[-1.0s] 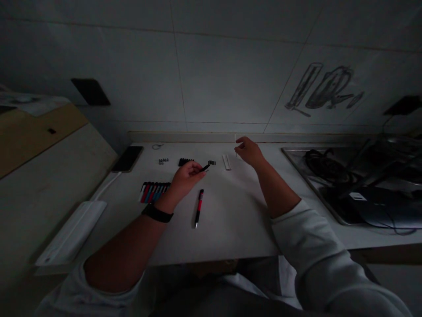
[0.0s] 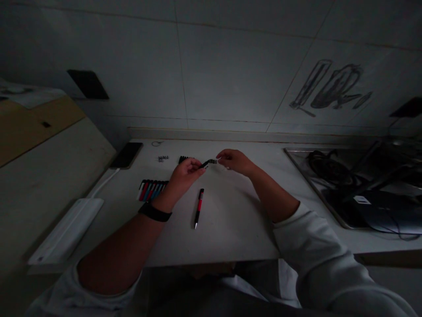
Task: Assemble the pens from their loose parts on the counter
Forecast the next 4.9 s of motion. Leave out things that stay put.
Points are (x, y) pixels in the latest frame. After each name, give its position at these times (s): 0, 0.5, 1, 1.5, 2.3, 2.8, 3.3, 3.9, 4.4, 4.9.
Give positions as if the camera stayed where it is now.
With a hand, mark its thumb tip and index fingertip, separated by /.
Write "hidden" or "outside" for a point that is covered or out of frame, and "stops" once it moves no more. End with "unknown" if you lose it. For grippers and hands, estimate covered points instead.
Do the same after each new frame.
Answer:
black pen grip: (204, 165) (200, 159) (200, 159) (200, 158) (200, 159) (201, 160) (201, 161) (203, 162) (208, 172) (211, 171)
left hand: (206, 170)/(201, 167) (202, 165)/(197, 163) (201, 164)/(197, 162) (200, 164)/(197, 162) (201, 165)/(197, 163) (202, 166)/(198, 163) (202, 167)/(198, 164) (203, 168)/(200, 165) (206, 176)/(207, 174) (208, 177)/(209, 171)
right hand: (220, 162)/(218, 160) (215, 159)/(214, 160) (220, 159)/(220, 160) (221, 157)/(221, 158) (243, 141)/(241, 139) (257, 157)/(256, 157) (254, 161)/(254, 160) (253, 159)/(255, 155) (215, 169)/(216, 174) (215, 170)/(217, 178)

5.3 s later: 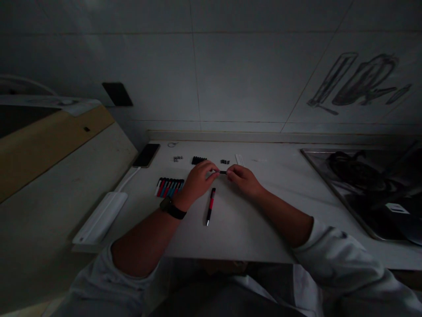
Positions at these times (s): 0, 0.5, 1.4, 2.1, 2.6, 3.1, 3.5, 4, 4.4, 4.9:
silver pen tip: (217, 172) (216, 171) (206, 160) (180, 159) (179, 159) hidden hidden hidden hidden hidden
left hand: (218, 174)/(218, 173) (217, 172)/(217, 172) (205, 160)/(205, 160) (178, 159)/(181, 159) (177, 158)/(181, 158) (218, 184)/(228, 173) (220, 186)/(227, 176) (207, 168)/(209, 159) (206, 168)/(208, 159) (215, 164)/(218, 153)
right hand: (227, 173)/(228, 177) (226, 173)/(226, 174) (231, 173)/(229, 170) (228, 178)/(225, 175) (227, 178)/(224, 175) (227, 177)/(226, 172) (227, 177)/(226, 166) (227, 177)/(225, 167) (227, 179)/(222, 172) (214, 200)/(214, 200)

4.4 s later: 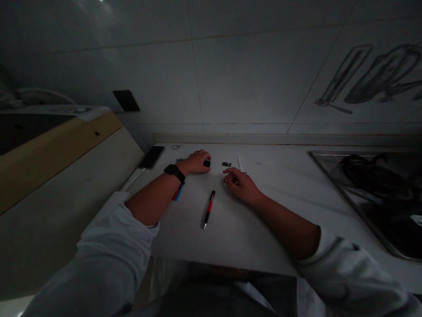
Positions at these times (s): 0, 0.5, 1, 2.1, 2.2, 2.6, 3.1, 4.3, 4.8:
red pen barrel: (210, 203) (214, 204) (221, 182) (216, 172) (217, 172) (216, 172) (217, 173) (215, 172) (209, 177)
black pen grip: (207, 217) (212, 217) hidden (232, 171) (232, 171) (231, 172) (231, 175) (238, 175) (242, 176)
left hand: (208, 170)/(211, 161) (214, 167)/(218, 155) (218, 184)/(219, 179) (212, 172)/(212, 171) (212, 172)/(212, 171) (212, 173)/(213, 171) (213, 173)/(213, 172) (210, 172)/(212, 170) (204, 175)/(208, 174)
right hand: (227, 182)/(223, 175) (213, 204)/(214, 203) (226, 188)/(222, 181) (233, 173)/(231, 172) (232, 174)/(231, 170) (231, 176)/(232, 173) (230, 178)/(232, 176) (233, 176)/(232, 177) (237, 178)/(235, 178)

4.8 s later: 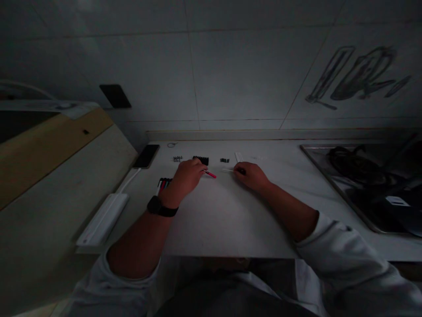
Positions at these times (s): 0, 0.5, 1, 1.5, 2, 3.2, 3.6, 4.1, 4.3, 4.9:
red pen barrel: (209, 173) (205, 172) (190, 181) (184, 192) hidden hidden hidden hidden hidden hidden
black pen grip: (241, 171) (240, 171) (239, 172) (239, 171) (230, 175) (217, 170) (216, 177) stops
white pen refill: (227, 170) (227, 169) (226, 171) (226, 169) (230, 165) (236, 162) (245, 160) stops
left hand: (204, 172)/(208, 170) (202, 170)/(203, 166) (193, 170)/(195, 169) (190, 182)/(188, 181) (209, 174)/(209, 171) (216, 176)/(216, 171) (214, 178)/(216, 176) stops
right hand: (236, 173)/(234, 173) (235, 173)/(234, 174) (234, 174)/(233, 175) (233, 173)/(232, 174) (229, 170)/(230, 171) (233, 164)/(233, 166) (247, 161)/(247, 154) (247, 160)/(245, 157) stops

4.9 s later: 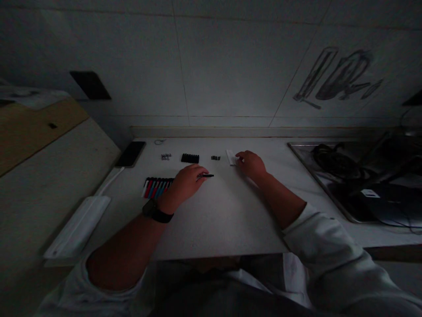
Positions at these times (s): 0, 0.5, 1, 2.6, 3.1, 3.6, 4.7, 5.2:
black pen grip: (207, 175) (207, 178) (200, 164) (198, 162) (208, 169) (215, 170) (215, 169) (218, 165)
silver pen tip: hidden hidden hidden hidden hidden (209, 169) (208, 168) (201, 162)
left hand: (205, 177)/(208, 175) (206, 179)/(210, 179) (197, 165)/(201, 162) (196, 163)/(200, 161) (207, 171)/(206, 169) (207, 171)/(208, 170) (205, 169)/(206, 170) (198, 162)/(198, 163)
right hand: (239, 160)/(235, 158) (218, 182)/(214, 179) (208, 181)/(206, 178) (217, 154)/(221, 156) (213, 174)/(212, 174) (217, 170)/(218, 177) (216, 171)/(217, 169) (220, 169)/(219, 166)

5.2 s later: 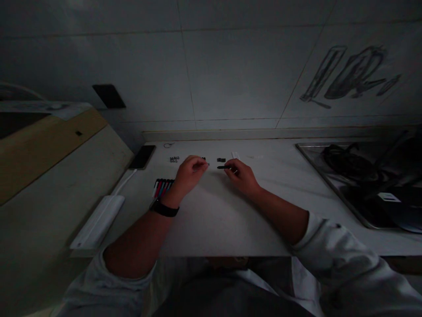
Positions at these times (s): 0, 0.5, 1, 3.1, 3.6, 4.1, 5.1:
silver pen tip: (208, 164) (172, 162) hidden hidden hidden hidden hidden
left hand: (204, 165)/(204, 165) (169, 163)/(171, 163) unknown
right hand: (226, 170)/(225, 168) (224, 174)/(223, 172) (224, 174)/(222, 172) (225, 170)/(224, 169) (223, 172)/(223, 170) (224, 172)/(223, 170) (228, 183)/(225, 183)

